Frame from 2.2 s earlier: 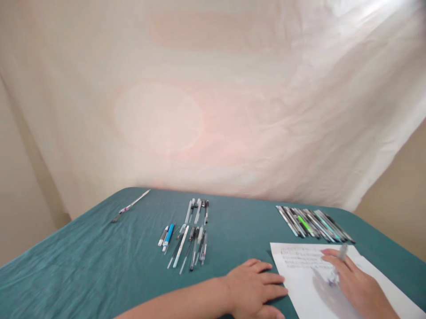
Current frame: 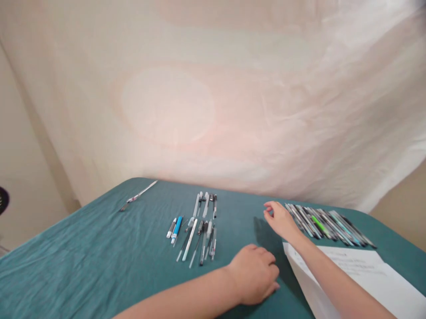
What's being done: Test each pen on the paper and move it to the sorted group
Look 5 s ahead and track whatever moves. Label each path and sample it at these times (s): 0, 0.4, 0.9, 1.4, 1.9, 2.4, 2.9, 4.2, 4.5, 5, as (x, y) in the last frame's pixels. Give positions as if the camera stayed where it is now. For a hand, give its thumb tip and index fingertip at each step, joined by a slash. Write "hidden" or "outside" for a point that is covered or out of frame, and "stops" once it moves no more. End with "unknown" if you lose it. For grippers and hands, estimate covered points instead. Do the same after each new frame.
clear retractable pen body: (214, 246) (214, 246) (214, 248) (244, 244) (248, 242) (245, 237) (245, 236) (250, 238) stops
black ink refill: (209, 245) (209, 245) (208, 246) (222, 239) (235, 223) (230, 210) (234, 210) (250, 219) stops
left hand: (281, 290)/(273, 276) (214, 234)/(217, 231) (211, 240)/(212, 236) (223, 245)/(222, 240) (232, 226)/(234, 226) (231, 206)/(229, 203) (237, 211)/(234, 209) (215, 228)/(215, 228) (215, 228)/(216, 226) (227, 229)/(226, 231)
right hand: (268, 212)/(266, 206) (234, 244)/(225, 241) (219, 262)/(208, 261) (242, 259)/(239, 261) (248, 249)/(249, 242) (248, 243)/(244, 245) (248, 243)/(244, 243) (250, 239)/(245, 235) stops

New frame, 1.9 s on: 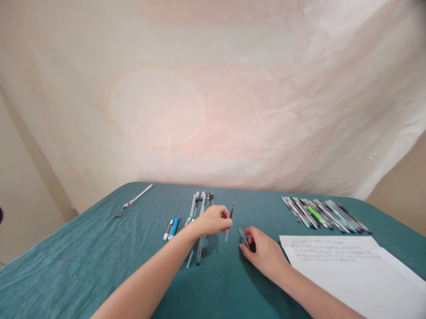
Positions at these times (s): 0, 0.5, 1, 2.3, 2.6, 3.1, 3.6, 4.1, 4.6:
black ink refill: (230, 221) (224, 207) (227, 207) (244, 216) (243, 216) (243, 216) (237, 220) stops
left hand: (227, 223)/(229, 223) (225, 204)/(223, 201) (231, 208)/(229, 206) (211, 227)/(211, 226) (211, 227)/(212, 224) (223, 227)/(222, 229) (226, 197)/(224, 205) (228, 199)/(226, 206) (232, 203)/(230, 208)
right hand: (245, 245)/(245, 238) (243, 239)/(241, 241) (243, 239)/(240, 239) (245, 235)/(240, 232) (245, 235)/(240, 233) (245, 235)/(240, 233) (243, 243)/(241, 243) stops

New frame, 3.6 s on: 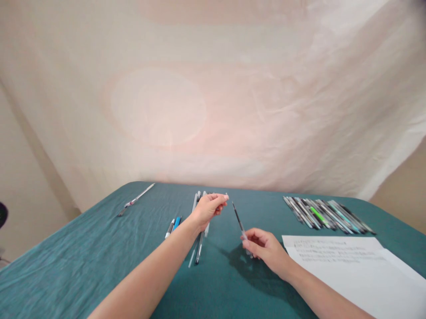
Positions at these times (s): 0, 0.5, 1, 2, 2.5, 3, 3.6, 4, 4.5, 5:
translucent pen grip and tip section: (207, 229) (207, 229) (207, 229) (207, 229) (215, 224) (219, 193) (223, 195) (231, 204) (236, 209) (237, 209)
left hand: (227, 197)/(226, 205) (230, 199)/(228, 206) (233, 203)/(232, 208) (211, 221)/(207, 220) (218, 221)/(213, 222) (219, 189)/(219, 197) (223, 190)/(222, 198) (233, 200)/(231, 206) (238, 206)/(235, 211) (238, 203)/(236, 208)

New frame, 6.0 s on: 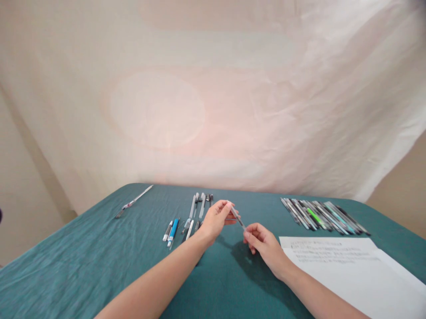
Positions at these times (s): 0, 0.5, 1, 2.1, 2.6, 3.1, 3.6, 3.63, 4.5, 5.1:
translucent pen grip and tip section: (235, 214) (233, 212) (232, 211) (231, 211) (230, 210) (229, 209) (229, 209) (229, 209) (224, 208) (224, 205)
left hand: (232, 204)/(234, 208) (230, 204)/(231, 206) (229, 204)/(230, 206) (227, 204)/(230, 207) (225, 202)/(229, 204) (224, 202)/(228, 203) (225, 202)/(229, 202) (225, 202)/(229, 202) (219, 202)/(223, 199) (219, 200)/(223, 197)
right hand: (246, 234)/(247, 235) (249, 229)/(247, 234) (250, 227)/(246, 233) (248, 229)/(247, 235) (249, 227)/(244, 234) (248, 230)/(247, 237) (249, 229)/(246, 239) (249, 229)/(246, 238) (246, 239)/(239, 225) (245, 238)/(239, 227)

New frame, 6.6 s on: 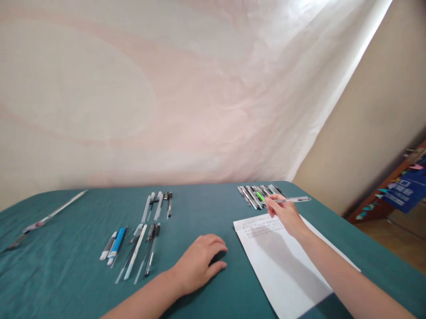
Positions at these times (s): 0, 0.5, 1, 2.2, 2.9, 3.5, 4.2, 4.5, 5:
clear retractable pen body: (296, 199) (315, 218) (311, 219) (313, 220) (312, 219) (313, 219) (315, 219) (316, 219) (246, 254)
translucent pen grip and tip section: (273, 202) (295, 224) (293, 225) (294, 225) (294, 225) (294, 225) (296, 225) (295, 222) (235, 224)
left hand: (226, 265)/(231, 254) (225, 264)/(233, 253) (224, 263)/(232, 253) (225, 264)/(233, 254) (226, 264)/(233, 253) (225, 264)/(233, 253) (225, 264)/(233, 253) (225, 264)/(232, 253) (235, 288)/(243, 257)
right hand: (268, 199)/(267, 202) (294, 219)/(295, 227) (291, 221)/(294, 227) (293, 222)/(295, 228) (293, 222)/(296, 228) (292, 222)/(294, 228) (294, 221)/(296, 228) (293, 220)/(292, 223) (233, 231)/(233, 231)

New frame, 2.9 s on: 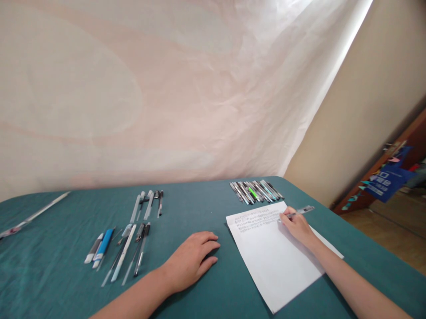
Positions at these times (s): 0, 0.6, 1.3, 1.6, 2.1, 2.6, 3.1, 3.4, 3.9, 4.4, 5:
clear retractable pen body: (300, 212) (301, 211) (303, 211) (304, 212) (236, 249) (209, 237) (200, 229) (207, 218) (231, 195) (232, 196) (228, 201)
translucent pen grip and tip section: (283, 218) (283, 219) (285, 218) (283, 216) (225, 220) (199, 211) (189, 206) (198, 198) (225, 189) (226, 189) (222, 192)
left hand: (216, 260)/(223, 249) (215, 260)/(223, 249) (215, 260)/(223, 249) (216, 260)/(223, 249) (224, 283)/(232, 252) (215, 260)/(219, 250) (210, 248)/(212, 235) (210, 249)/(213, 228) (206, 251)/(211, 230) (206, 252)/(212, 238) (132, 234)/(143, 233)
right hand: (282, 215)/(285, 221) (282, 215)/(284, 221) (283, 214)/(286, 221) (282, 213)/(281, 216) (224, 227)/(225, 227) (203, 218)/(204, 219) (206, 210)/(203, 203) (204, 208)/(206, 202) (230, 193)/(231, 192) (231, 192)/(234, 190) (190, 232)/(187, 231)

